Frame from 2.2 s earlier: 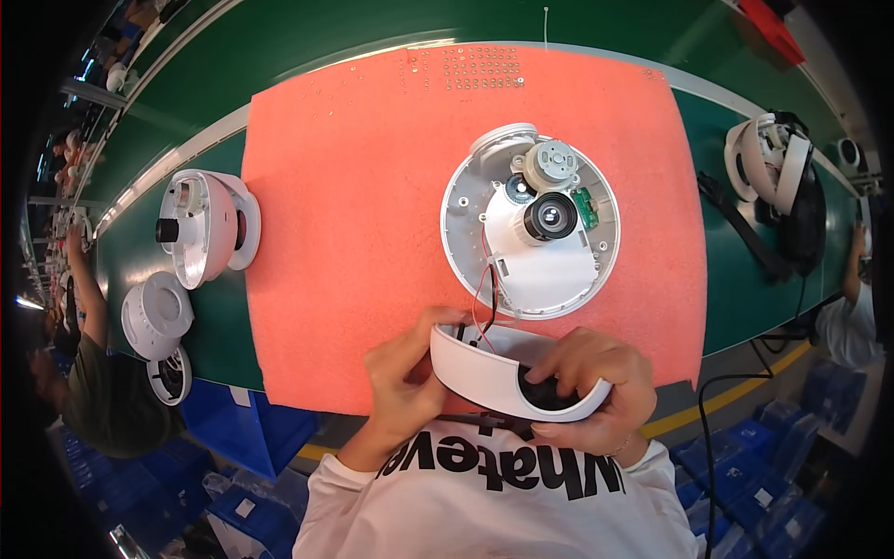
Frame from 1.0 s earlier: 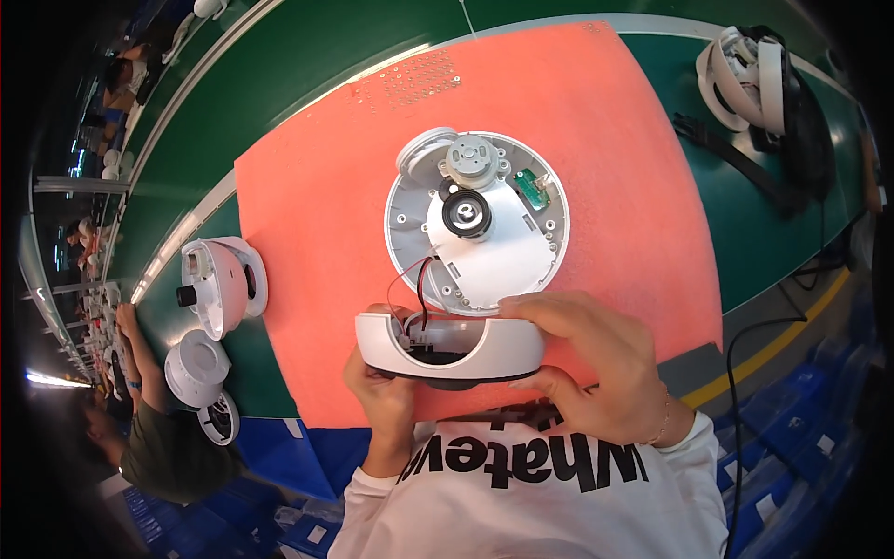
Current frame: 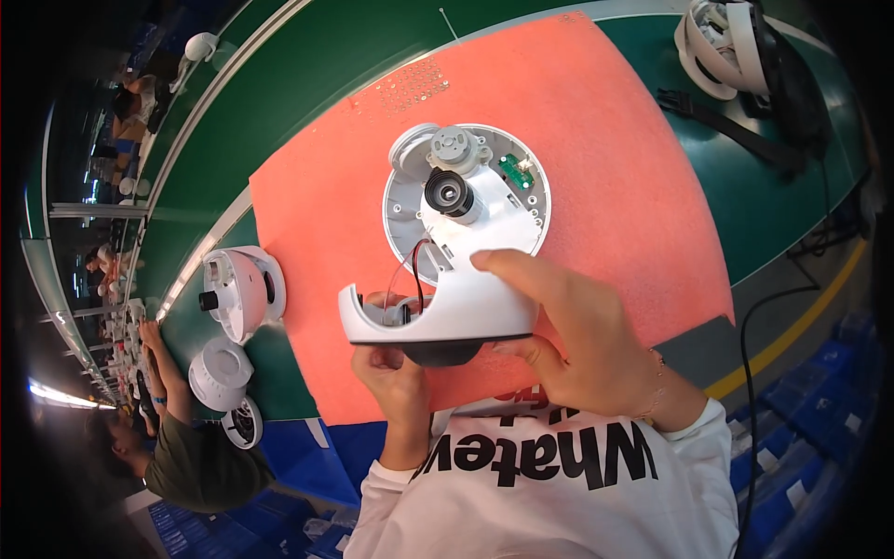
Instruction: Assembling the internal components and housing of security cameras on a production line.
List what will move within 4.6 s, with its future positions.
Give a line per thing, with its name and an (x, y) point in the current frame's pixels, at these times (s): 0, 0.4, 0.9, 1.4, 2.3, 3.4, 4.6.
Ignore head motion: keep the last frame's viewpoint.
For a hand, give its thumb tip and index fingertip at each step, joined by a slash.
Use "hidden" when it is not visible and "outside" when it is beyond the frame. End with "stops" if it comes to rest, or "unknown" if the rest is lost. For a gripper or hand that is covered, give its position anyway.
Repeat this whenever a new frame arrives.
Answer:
white camera cover with black faceplate: (439, 319) (418, 283) (430, 259) (451, 211) (498, 220) (499, 222) (413, 100)
white camera body with lens and motor: (467, 205) (467, 205) (467, 205) (457, 187) (443, 159) (442, 169) (345, 39)
left hand: (427, 339)/(393, 304) (414, 345)/(403, 305) (379, 332)/(399, 293) (374, 316)/(392, 261) (428, 253)/(384, 244) (433, 269)/(389, 258) (359, 153)/(293, 61)
right hand: (521, 341)/(486, 263) (485, 345)/(496, 255) (475, 347)/(495, 205) (521, 249)/(496, 134) (532, 198)/(552, 174) (517, 158)/(564, 159) (325, 90)/outside

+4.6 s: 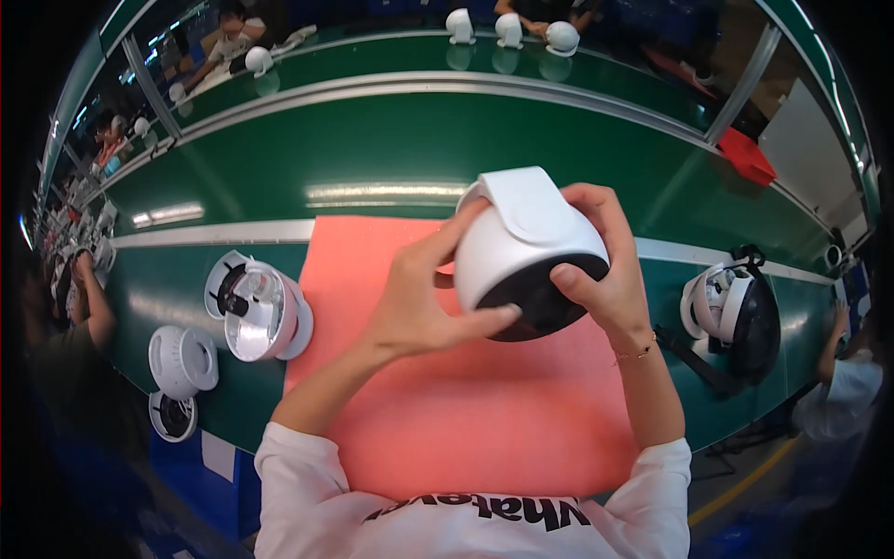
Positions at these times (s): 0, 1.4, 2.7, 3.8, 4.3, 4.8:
white camera cover with black faceplate: (534, 284) (621, 247) stops
white camera body with lens and motor: (520, 210) (605, 259) stops
white camera cover with black faceplate: (225, 279) (225, 279) (525, 403) (529, 414) (524, 382) (516, 375)
white camera body with lens and motor: (263, 313) (262, 301) (449, 315) (444, 324) stops
left hand: (508, 313)/(484, 199) (261, 329)/(269, 324) (498, 285)/(491, 288) (480, 455)/(472, 391) (481, 445)/(455, 412) (481, 433)/(453, 405)
right hand: (542, 280)/(567, 196) (575, 165)/(609, 148) (557, 401)/(562, 392) (540, 424)/(540, 383) (539, 401)/(530, 349) (517, 435)/(532, 337)

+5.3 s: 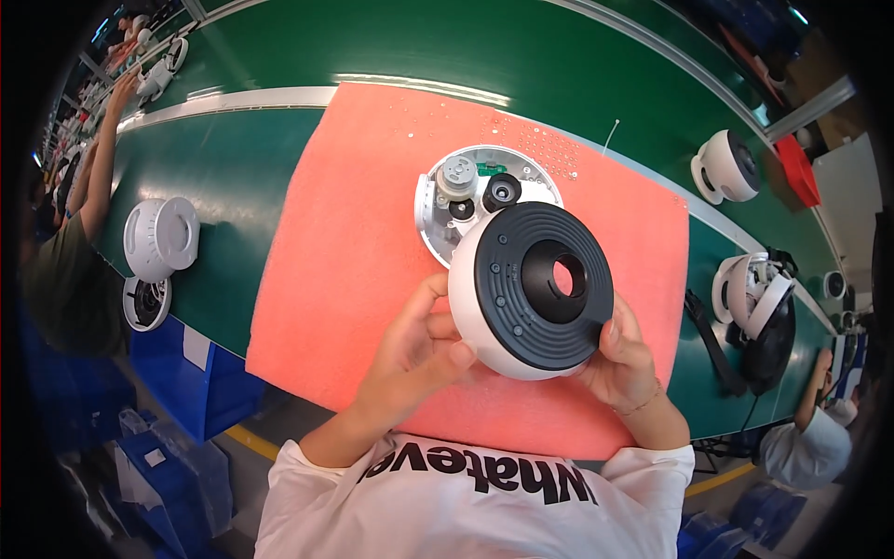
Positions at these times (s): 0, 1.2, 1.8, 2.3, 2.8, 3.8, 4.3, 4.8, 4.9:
white camera cover with black faceplate: (531, 291) (561, 338) (559, 357) (525, 372) (528, 362) (526, 360) (522, 364) (488, 351) (479, 345)
left hand: (470, 339)/(475, 279) (519, 384)/(491, 305) (482, 370)/(506, 308) (479, 371)/(477, 302) (479, 385)/(483, 307) (490, 388)/(479, 335) (487, 389)/(480, 324) (467, 366)/(450, 314) (464, 359)/(442, 314)
right hand: (610, 322)/(564, 267) (554, 383)/(596, 300) (535, 404)/(613, 275) (553, 417)/(585, 330) (548, 407)/(571, 342) (550, 396)/(581, 340) (534, 396)/(580, 331) (555, 390)/(565, 320) (548, 390)/(558, 318)

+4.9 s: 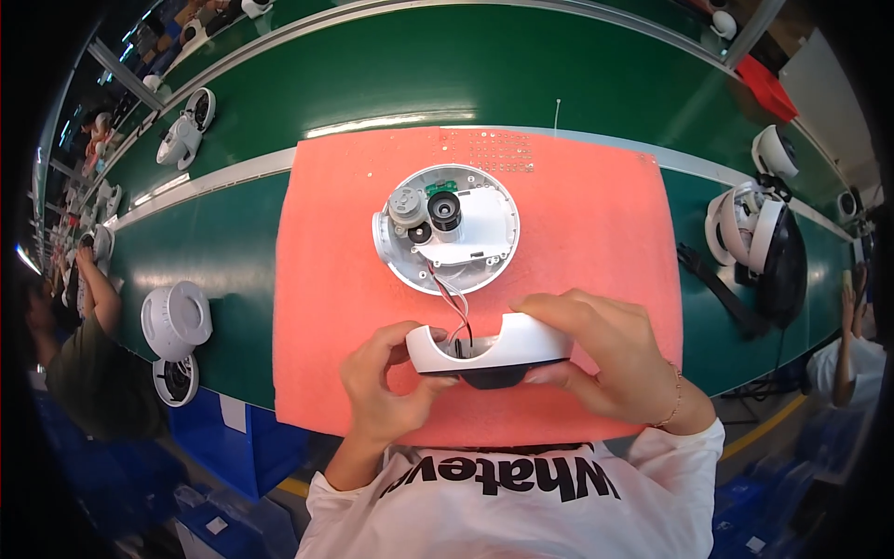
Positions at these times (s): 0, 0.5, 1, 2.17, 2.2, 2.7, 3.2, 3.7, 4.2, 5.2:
white camera cover with black faceplate: (489, 351) (463, 346) (479, 355) (440, 298) (438, 297) (421, 279) (406, 281) (401, 296) (392, 294) (394, 280)
left hand: (457, 368)/(427, 331) (434, 366)/(390, 326) (425, 356)/(412, 322) (407, 343)/(366, 289) (407, 342)/(364, 289) (399, 334)/(366, 287) (396, 339)/(349, 286) (393, 340)/(345, 286) (387, 336)/(342, 291) (384, 338)/(347, 288)
right hand: (536, 380)/(522, 310) (530, 370)/(519, 308) (522, 401)/(531, 332) (522, 325)/(512, 248) (520, 322)/(511, 246) (489, 330)/(482, 225) (498, 310)/(489, 239) (491, 313)/(484, 255) (493, 311)/(469, 250) (473, 317)/(465, 233)

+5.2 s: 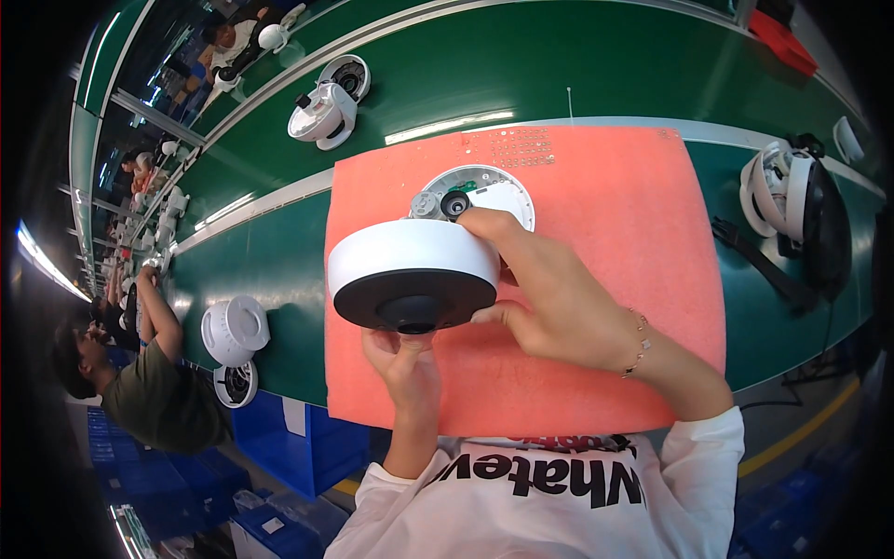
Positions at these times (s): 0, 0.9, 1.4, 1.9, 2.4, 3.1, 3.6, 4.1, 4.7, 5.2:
white camera cover with black faceplate: (413, 277) (450, 257) (495, 242) (553, 327) (459, 283) (448, 277) (426, 277) (430, 278) (413, 300) (124, 217)
white camera body with lens and motor: (472, 200) (472, 200) (486, 222) (508, 276) (464, 247) (447, 251) (421, 247) (416, 248) (426, 245) (192, 105)
left hand: (409, 330)/(381, 289) (423, 301)/(440, 269) (463, 277)/(407, 226) (453, 322)/(454, 261) (461, 330)/(436, 278) (462, 322)/(411, 320) (462, 319)/(405, 320) (459, 324)/(408, 315) (455, 329)/(454, 257) (267, 218)/(304, 138)
right hand: (488, 306)/(461, 226) (558, 251)/(546, 203) (551, 225)/(530, 174) (601, 304)/(572, 255) (537, 265)/(540, 242) (512, 233)/(561, 235) (505, 328)/(444, 294) (505, 309)/(464, 285) (451, 277)/(481, 221) (353, 225)/(384, 79)

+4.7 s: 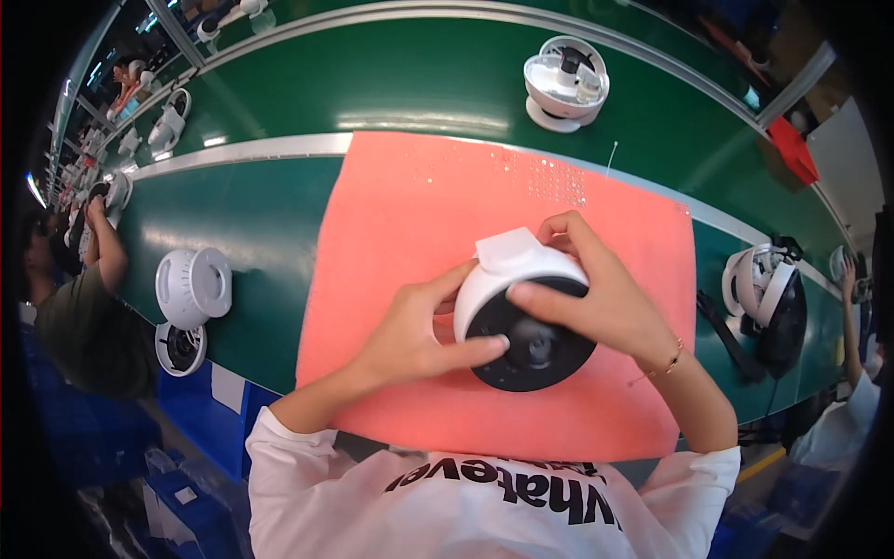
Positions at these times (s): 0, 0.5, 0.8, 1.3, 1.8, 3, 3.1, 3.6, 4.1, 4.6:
white camera cover with black faceplate: (527, 324) outside outside (469, 51) (540, 68) stops
white camera body with lens and motor: (513, 261) outside outside (461, 91) (531, 104) stops
white camera cover with black faceplate: (577, 60) (577, 60) (577, 60) (577, 60) (556, 30) (514, 329) (551, 350) (574, 375) (568, 373) (570, 360)
white camera body with lens and motor: (563, 89) (563, 89) (563, 89) (609, 104) (601, 98) (555, 275) stops
left hand: (502, 349)/(494, 270) (342, 170)/(399, 89) (341, 78)/(401, 37) (435, 53)/(435, 71) (389, 139)/(445, 146) (465, 357)/(466, 265) (492, 373)/(503, 291) (505, 385)/(533, 332) (494, 377)/(534, 328) (503, 378)/(525, 313)
right hand: (517, 297)/(539, 245) (492, 226)/(539, 78) (464, 164)/(557, 38) (613, 111)/(617, 130) (643, 138)/(632, 117) (513, 397)/(595, 326) (551, 420)/(665, 323) (594, 411)/(614, 355) (587, 422)/(606, 364) (583, 394)/(610, 345)

